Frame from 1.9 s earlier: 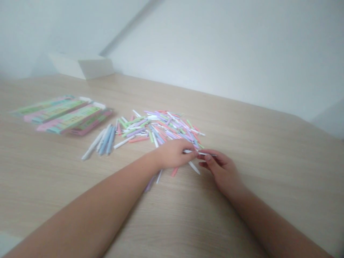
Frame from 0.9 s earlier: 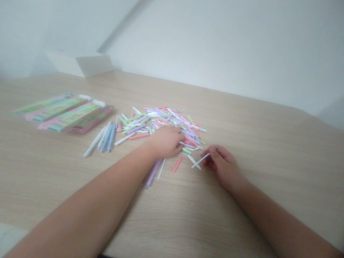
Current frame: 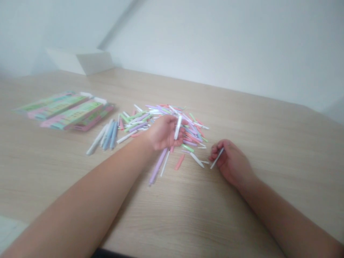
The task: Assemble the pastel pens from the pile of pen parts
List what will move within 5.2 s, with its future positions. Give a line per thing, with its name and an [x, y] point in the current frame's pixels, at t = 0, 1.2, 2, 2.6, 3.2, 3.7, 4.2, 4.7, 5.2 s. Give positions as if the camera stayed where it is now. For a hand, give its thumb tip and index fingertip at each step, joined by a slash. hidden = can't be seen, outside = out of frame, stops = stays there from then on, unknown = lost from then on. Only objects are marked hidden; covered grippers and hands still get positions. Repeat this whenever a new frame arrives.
white pen barrel: [178, 128] hidden [191, 142] [203, 162] [206, 166] [202, 151] [206, 150] [205, 147] [201, 141]
left hand: [180, 120]/[187, 123] [186, 124]/[182, 135] [202, 150]/[195, 148] [200, 163]/[199, 164] [203, 167]/[203, 166] [199, 151]/[198, 149] [198, 149]/[198, 150] [199, 148]/[198, 146] [199, 143]/[197, 146]
right hand: [222, 140]/[220, 148] [218, 144]/[217, 151] [208, 161]/[207, 160] [210, 162]/[212, 164] [212, 154]/[212, 157] [216, 147]/[216, 153] [224, 146]/[225, 153] [221, 142]/[223, 148] [221, 142]/[222, 150]

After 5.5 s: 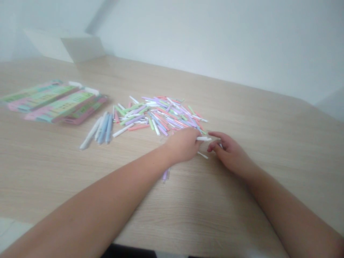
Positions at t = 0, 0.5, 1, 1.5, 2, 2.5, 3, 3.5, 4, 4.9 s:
white pen refill: [220, 144] [219, 147] [219, 146] [226, 145] [228, 146] [230, 145] [231, 146] [230, 145] [230, 145] [243, 160]
white pen barrel: [203, 139] [202, 143] [200, 139] [193, 128] [193, 128] [192, 127] [192, 127] [192, 127] [191, 126] [196, 126]
left hand: [199, 140]/[199, 142] [202, 144]/[205, 142] [199, 141]/[206, 138] [204, 133]/[202, 136] [206, 133]/[202, 136] [205, 131]/[202, 134] [205, 131]/[202, 133] [204, 131]/[202, 134] [204, 130]/[201, 132] [205, 133]/[204, 137]
right hand: [211, 143]/[208, 136] [208, 145]/[205, 144] [210, 142]/[206, 144] [212, 140]/[212, 142] [212, 139]/[211, 140] [214, 137]/[214, 139] [213, 138]/[214, 139] [213, 137]/[214, 139] [213, 138]/[213, 140] [220, 159]/[224, 157]

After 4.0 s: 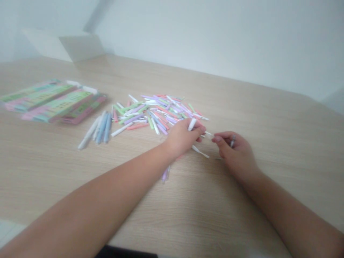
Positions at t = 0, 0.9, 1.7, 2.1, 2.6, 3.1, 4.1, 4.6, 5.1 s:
white pen refill: [232, 144] [246, 159] hidden hidden [218, 141] hidden hidden hidden [217, 134]
white pen barrel: [191, 125] [196, 124] [173, 108] [165, 103] [193, 124] [191, 125] [196, 126] [188, 122] [194, 126]
small white pen plunger: [210, 134] [210, 134] hidden hidden [206, 133] [204, 134] [204, 134] [197, 129] hidden
pile of pastel pen parts: [162, 113] [162, 113] [162, 113] [159, 112] [161, 113] [161, 113] [161, 113] [154, 114] [156, 115]
short coral pen part: hidden hidden hidden [202, 110] [218, 106] [218, 106] [207, 107] hidden hidden
left hand: [204, 128]/[202, 131] [206, 131]/[205, 135] [183, 111]/[184, 114] [175, 104]/[176, 109] [203, 130]/[203, 134] [202, 132]/[201, 134] [200, 129]/[198, 133] [193, 125]/[193, 126] [201, 130]/[198, 133]
right hand: [214, 136]/[215, 138] [221, 158]/[226, 156] [192, 134]/[196, 139] [177, 114]/[178, 117] [203, 135]/[200, 133] [223, 119]/[216, 119] [210, 110]/[211, 111] [187, 117]/[185, 114] [204, 128]/[199, 126]

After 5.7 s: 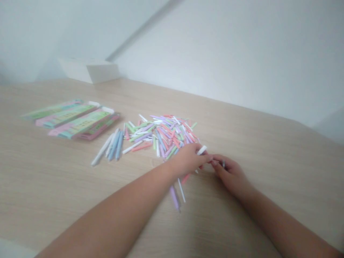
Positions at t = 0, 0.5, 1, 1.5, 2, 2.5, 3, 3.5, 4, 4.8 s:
white pen refill: [224, 164] [224, 163] [222, 165] [225, 163] [226, 163] [228, 166] [225, 170] [225, 166] [233, 162] [230, 163]
white pen barrel: [202, 150] [201, 156] [203, 159] [202, 152] [204, 151] [207, 154] [208, 155] [208, 156] stops
small white pen plunger: hidden [210, 158] [210, 158] [209, 157] hidden hidden hidden hidden [218, 154] [215, 154]
left hand: [212, 158]/[206, 159] [202, 158]/[198, 159] [202, 161]/[199, 163] [205, 156]/[205, 159] [216, 158]/[213, 157] [220, 160]/[215, 161] [212, 161]/[209, 163] [210, 160]/[210, 163] [210, 162]/[210, 161] [211, 163]/[212, 160]
right hand: [211, 161]/[205, 159] [212, 159]/[209, 159] [209, 162]/[206, 160] [213, 159]/[209, 157] [214, 159]/[210, 157] [214, 161]/[211, 160] [210, 163]/[209, 159] [211, 160]/[212, 157] [217, 154]/[222, 152] [214, 156]/[214, 152]

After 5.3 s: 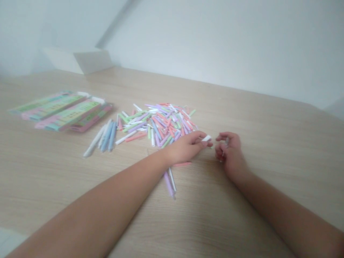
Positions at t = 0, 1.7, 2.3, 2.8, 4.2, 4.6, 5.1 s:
white pen refill: [227, 143] [228, 149] [224, 149] [223, 147] [202, 128] [201, 128] [203, 135]
white tapered pen grip: hidden hidden hidden hidden hidden [193, 151] [204, 138]
left hand: [208, 143]/[211, 142] [203, 132]/[201, 151] [205, 136]/[201, 154] [207, 137]/[201, 155] [193, 118]/[193, 144] [191, 119]/[193, 144] [196, 129]/[185, 144]
right hand: [219, 145]/[220, 135] [238, 151]/[228, 145] [231, 151]/[222, 147] [228, 150]/[219, 146] unknown

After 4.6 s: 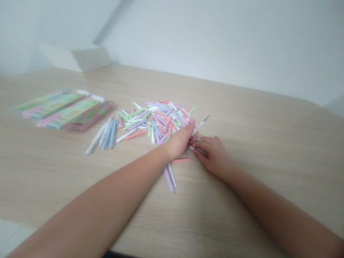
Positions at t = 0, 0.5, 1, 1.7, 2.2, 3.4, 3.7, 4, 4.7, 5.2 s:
white tapered pen grip: [192, 148] [204, 136] [218, 138] [211, 148] [210, 146] [202, 148] stops
left hand: [190, 117]/[192, 141] [196, 126]/[185, 141] [190, 135]/[178, 148] [186, 137]/[174, 149] [188, 137]/[174, 147] [188, 148]/[188, 150] [195, 150]/[191, 151] [201, 151]/[185, 152] [195, 150]/[197, 149] [194, 148]/[194, 149]
right hand: [195, 151]/[192, 149] [207, 141]/[208, 140] [224, 136]/[219, 136] [218, 151]/[215, 147] [215, 149]/[214, 145] [207, 151]/[205, 148] [207, 152]/[204, 149] [205, 153]/[203, 149] [204, 154]/[202, 150] [277, 167]/[268, 143]

